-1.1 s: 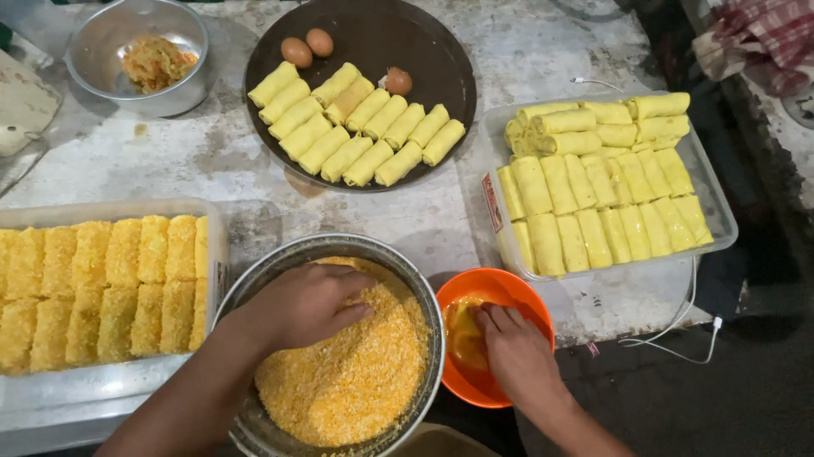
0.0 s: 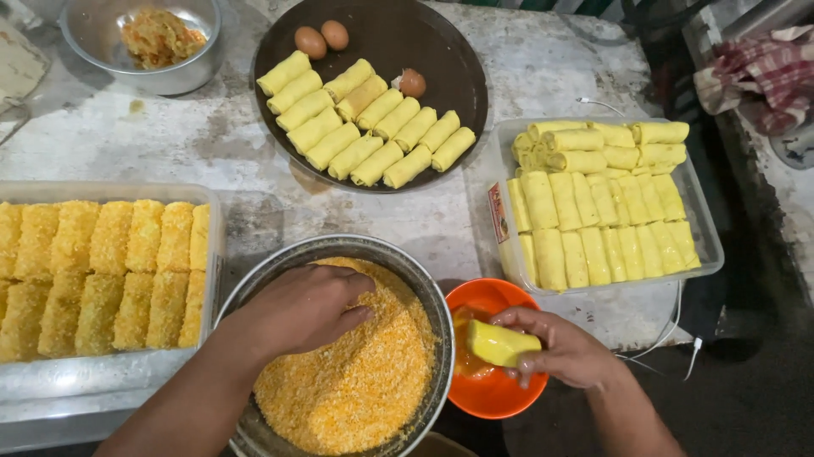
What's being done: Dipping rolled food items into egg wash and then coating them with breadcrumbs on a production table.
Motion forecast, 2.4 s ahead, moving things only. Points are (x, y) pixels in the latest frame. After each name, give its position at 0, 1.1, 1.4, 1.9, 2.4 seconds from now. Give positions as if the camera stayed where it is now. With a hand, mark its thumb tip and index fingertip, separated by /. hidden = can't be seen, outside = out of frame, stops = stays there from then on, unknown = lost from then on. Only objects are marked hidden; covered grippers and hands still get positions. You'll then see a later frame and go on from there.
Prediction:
yellow crepe roll: (502, 344) (519, 337) (512, 332) (336, 351) hidden
left hand: (367, 314)/(368, 296) (357, 310)/(354, 273) (334, 297)/(349, 263) (391, 279)/(380, 267) (341, 382)/(339, 300)
right hand: (513, 360)/(489, 327) (536, 341)/(534, 317) (532, 330)/(530, 325) (458, 422)/(463, 416) (510, 387)/(511, 383)

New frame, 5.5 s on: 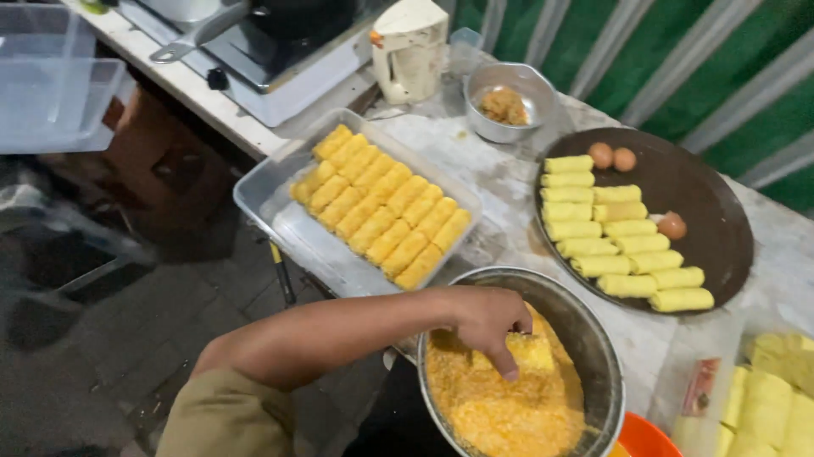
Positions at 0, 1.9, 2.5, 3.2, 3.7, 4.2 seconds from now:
yellow crepe roll: (521, 353) (295, 171) hidden hidden hidden hidden
left hand: (516, 368)/(515, 338) (284, 189)/(269, 182) unknown

